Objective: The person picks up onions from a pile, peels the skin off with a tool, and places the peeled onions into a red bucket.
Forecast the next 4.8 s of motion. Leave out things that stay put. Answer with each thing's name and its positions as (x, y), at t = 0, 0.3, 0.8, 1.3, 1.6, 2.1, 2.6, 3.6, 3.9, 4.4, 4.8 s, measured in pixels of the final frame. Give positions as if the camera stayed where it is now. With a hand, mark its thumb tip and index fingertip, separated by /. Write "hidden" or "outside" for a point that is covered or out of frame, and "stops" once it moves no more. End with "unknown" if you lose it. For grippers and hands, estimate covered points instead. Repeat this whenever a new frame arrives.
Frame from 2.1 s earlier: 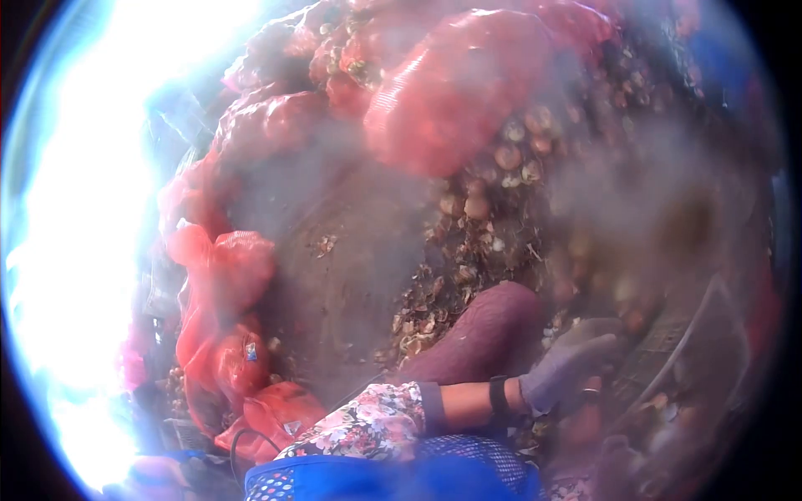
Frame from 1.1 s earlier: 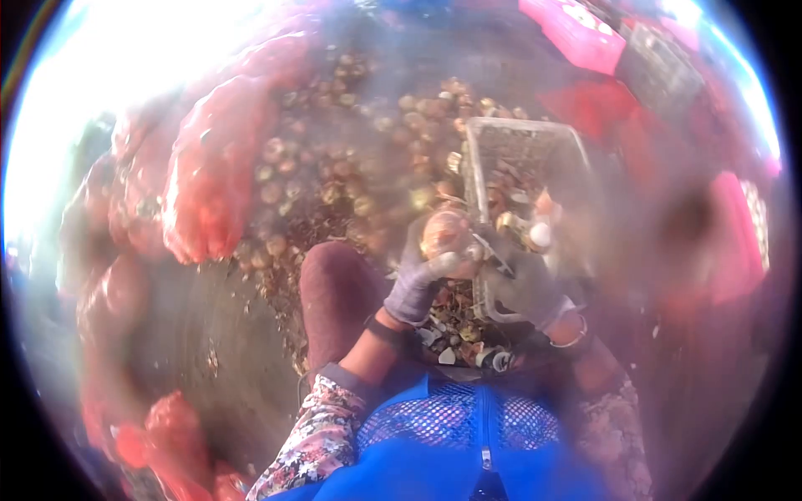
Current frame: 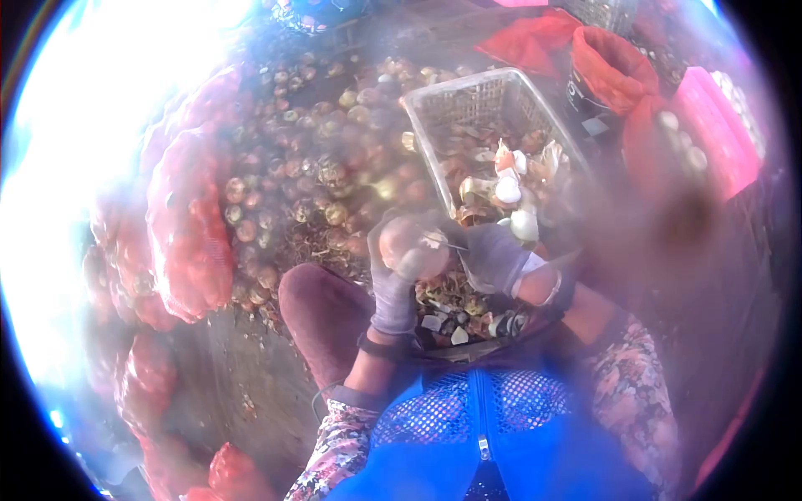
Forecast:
brown-skinned onion: (412, 245) (423, 260) (425, 267) (435, 263) (439, 238) (385, 236) (423, 231) (425, 248) (424, 253) (422, 280) (450, 271)
small peeling knife: (454, 247) (453, 236) (461, 236) (482, 210) (487, 195) (510, 169) (471, 219) (457, 246) hidden hidden hidden
left hand: (417, 251)/(403, 217) (426, 254)/(424, 230) (388, 262)/(419, 228) (399, 246)/(434, 227) (414, 227)/(437, 209) (342, 235)/(391, 208) (457, 248)/(405, 196) (459, 263)/(403, 214) (431, 256)/(421, 233) (383, 270)/(421, 236) (407, 254)/(441, 248)
right hand: (456, 264)/(440, 215) (456, 234)/(436, 204) (448, 249)/(435, 254) (465, 229)/(457, 234) (468, 225)/(453, 217) (512, 184)/(495, 196) (457, 244)/(444, 229) (450, 248)/(443, 218) (442, 257)/(436, 225) (445, 263)/(422, 240) (486, 235)/(474, 191)

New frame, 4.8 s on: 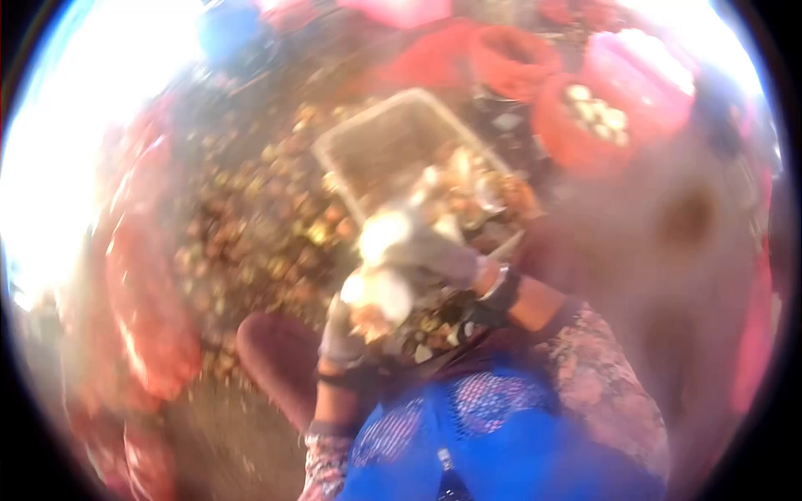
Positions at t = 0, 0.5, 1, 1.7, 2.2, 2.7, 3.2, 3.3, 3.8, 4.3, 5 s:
brown-skinned onion: (377, 299) (368, 298) (369, 292) (352, 287) (366, 283) (365, 288) (340, 273) (340, 277) (343, 274) (352, 278) (349, 276)
small peeling knife: hidden hidden (408, 236) (386, 289) (395, 274) (397, 243) (388, 282) (385, 287) (380, 278) (383, 237) (394, 217)
left hand: (332, 294)/(367, 280) (336, 310)/(365, 265) (366, 307)/(360, 256) (350, 309)/(343, 251) (376, 299)/(348, 253) (374, 306)/(351, 257) (343, 284)/(329, 247) (340, 282)/(336, 249) (364, 281)/(326, 257) (369, 287)/(331, 257) (348, 294)/(336, 251)
right hand: (390, 262)/(374, 224) (408, 216)/(407, 228) (378, 267)/(372, 249) (376, 279)/(355, 251) (379, 273)/(364, 246) (386, 266)/(375, 239) (381, 272)/(365, 246) (383, 270)/(365, 249) (378, 271)/(361, 239) (379, 276)/(366, 234) (393, 265)/(378, 263)

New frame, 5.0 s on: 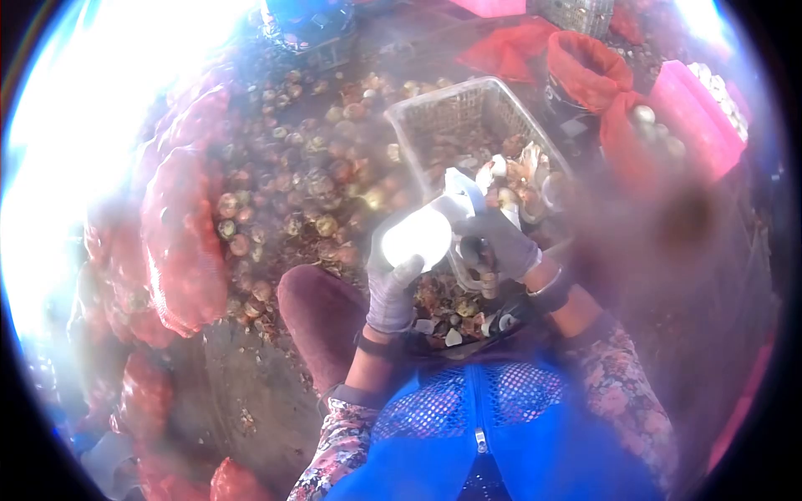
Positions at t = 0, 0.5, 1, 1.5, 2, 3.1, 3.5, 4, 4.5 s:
brown-skinned onion: (417, 240) (412, 234) (403, 243) (412, 244) (409, 244) (409, 239) (410, 245) (413, 253) (466, 228)
small peeling knife: (469, 192) (482, 216) (462, 234) (443, 251) (461, 212) (450, 233) (487, 170) (490, 206) hidden
left hand: (417, 257)/(405, 214) (420, 240)/(396, 215) (387, 241)/(416, 217) (437, 253)/(402, 217) (427, 253)/(393, 219) (384, 241)/(417, 228) (381, 241)/(416, 220) (391, 246)/(416, 220) (450, 261)/(412, 216)
right hand: (459, 239)/(444, 235) (463, 214)/(455, 200) (479, 197)/(476, 181) (437, 245)/(427, 207) (432, 240)/(422, 207) (437, 251)/(427, 213) (463, 207)/(462, 195) (462, 208)/(460, 188) (488, 207)/(460, 223)

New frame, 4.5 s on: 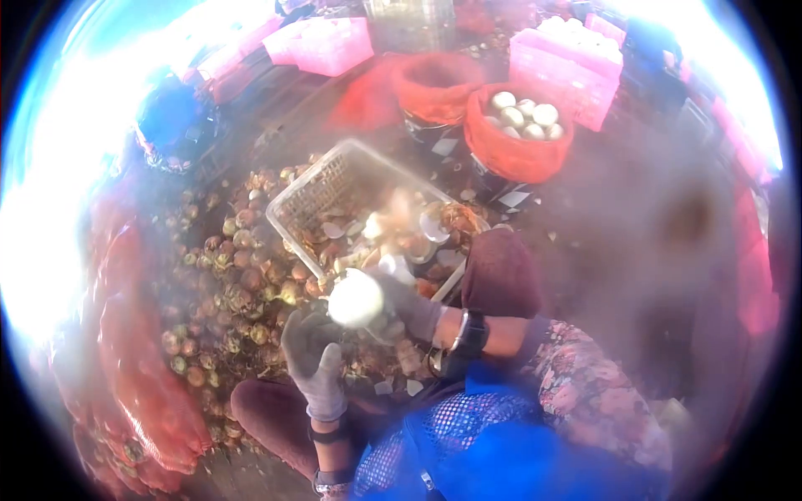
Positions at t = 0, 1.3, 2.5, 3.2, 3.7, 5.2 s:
yellowish onion: (292, 292) (292, 292) (293, 297) (271, 360) (302, 338) (272, 342)
small peeling knife: hidden (293, 301) (286, 282) (297, 285) (316, 290) (322, 325)
left hand: (336, 344)/(297, 315) (273, 359)/(282, 346) (261, 345)/(274, 341) (263, 358)/(276, 330) (283, 341)/(287, 311) (299, 361)/(251, 321)
right hand: (366, 274)/(349, 298) (287, 321)/(294, 320) (291, 308)/(287, 285) (275, 362)/(235, 333) (309, 319)/(304, 313) (325, 336)/(301, 316)

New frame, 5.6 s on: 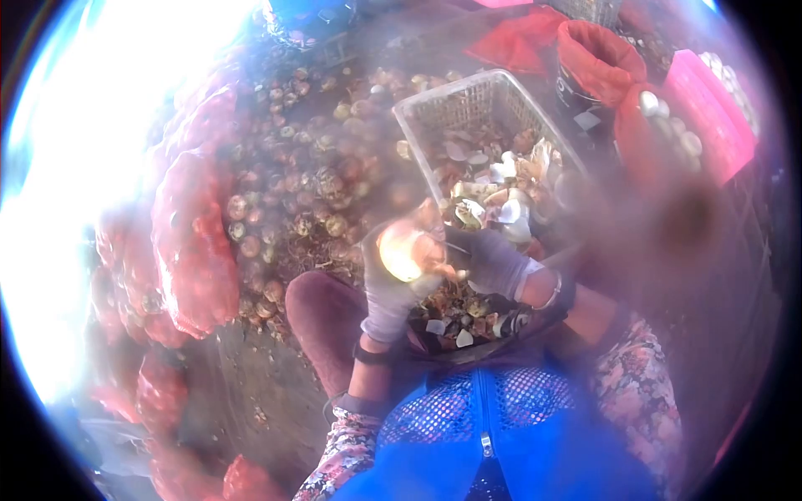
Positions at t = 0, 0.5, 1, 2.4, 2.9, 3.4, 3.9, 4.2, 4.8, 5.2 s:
yellowish onion: (409, 250) (417, 261) (422, 269) (389, 250) (406, 243) (409, 249) (430, 262) (426, 273) (444, 278) (450, 263)
small peeling knife: (451, 247) (452, 253) (435, 240) (444, 220) (452, 248) (441, 247) (422, 231) (425, 229) (499, 209) (472, 244)
left hand: (445, 271)/(394, 223) (442, 268)/(397, 229) (386, 261)/(419, 239) (349, 250)/(398, 221) (435, 256)/(389, 217) (442, 254)/(387, 222) (438, 273)/(424, 239) (403, 259)/(433, 238) (424, 281)/(452, 243) (425, 262)/(465, 244)
right hand: (446, 256)/(436, 232) (451, 259)/(430, 238) (443, 261)/(418, 226) (444, 248)/(430, 252) (450, 251)/(439, 230) (434, 254)/(427, 236) (438, 231)/(423, 201) (447, 268)/(429, 259) (455, 241)/(448, 230) (468, 261)/(452, 238)

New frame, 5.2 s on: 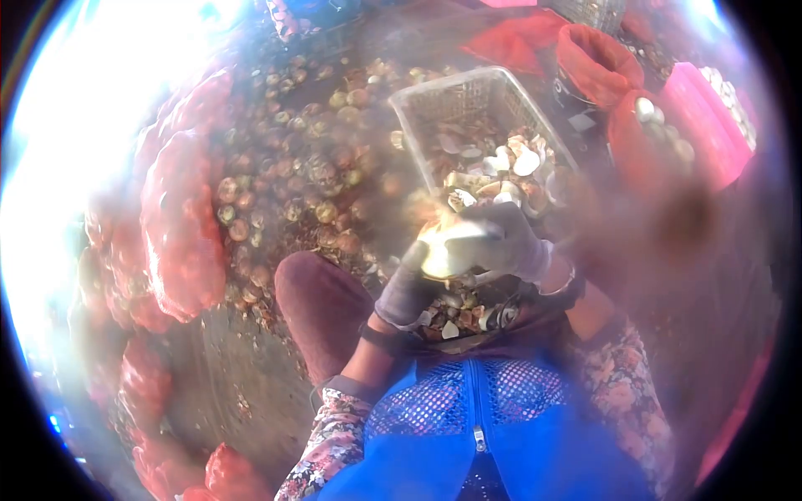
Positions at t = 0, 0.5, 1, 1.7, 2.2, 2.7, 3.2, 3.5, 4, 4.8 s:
yellowish onion: (444, 249) (430, 246) (421, 250) (422, 249) (424, 251) (409, 239) (406, 241) (423, 248) (425, 255) (417, 252)
small peeling knife: (467, 230) (460, 245) (454, 258) (452, 259) (468, 208) (455, 208) (438, 252) (455, 228) (469, 204) (461, 217)
left hand: (420, 246)/(458, 232) (412, 257)/(442, 225) (420, 261)/(428, 221) (429, 265)/(417, 217) (440, 270)/(420, 219) (420, 246)/(398, 212) (440, 258)/(386, 206) (453, 269)/(401, 208) (442, 287)/(403, 207) (415, 282)/(405, 207)
right hand: (462, 247)/(447, 223) (482, 218)/(475, 190) (454, 255)/(437, 210) (442, 245)/(431, 212) (457, 232)/(442, 210) (456, 233)/(442, 218) (442, 240)/(428, 212) (437, 251)/(427, 214) (467, 239)/(445, 220) (452, 233)/(444, 203)

